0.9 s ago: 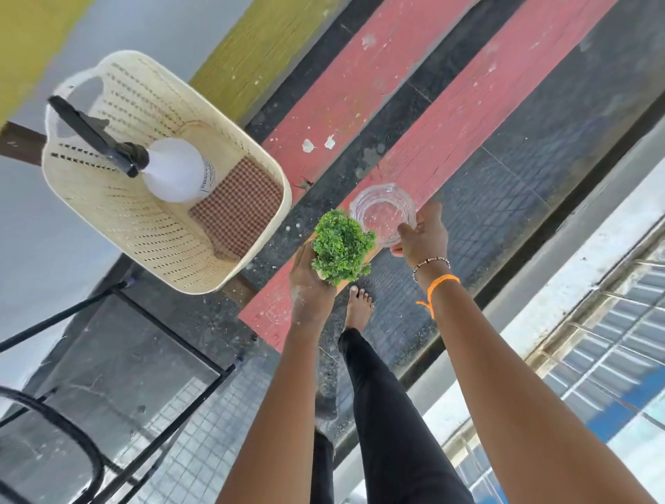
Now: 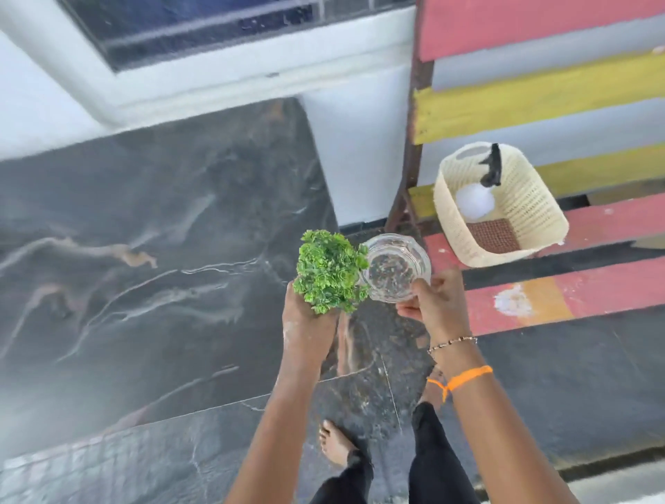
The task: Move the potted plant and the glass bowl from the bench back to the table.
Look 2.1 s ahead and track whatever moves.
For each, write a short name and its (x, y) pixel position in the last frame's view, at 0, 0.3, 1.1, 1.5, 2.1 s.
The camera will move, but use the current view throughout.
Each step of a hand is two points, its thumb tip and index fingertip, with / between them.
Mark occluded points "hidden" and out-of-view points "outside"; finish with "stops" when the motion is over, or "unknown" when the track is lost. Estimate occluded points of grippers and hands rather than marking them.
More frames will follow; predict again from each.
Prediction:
small green potted plant: (329, 272) (241, 258) (234, 123) (241, 96) (246, 94)
clear glass bowl: (394, 268) (306, 239) (287, 119) (286, 104) (288, 106)
left hand: (344, 299)/(327, 275) (257, 276)/(235, 248) (239, 147)/(227, 129) (241, 124)/(238, 106) (241, 117)/(241, 107)
right hand: (413, 280)/(429, 280) (327, 245)/(339, 245) (301, 124)/(308, 121) (297, 109)/(304, 108) (297, 118)/(302, 118)

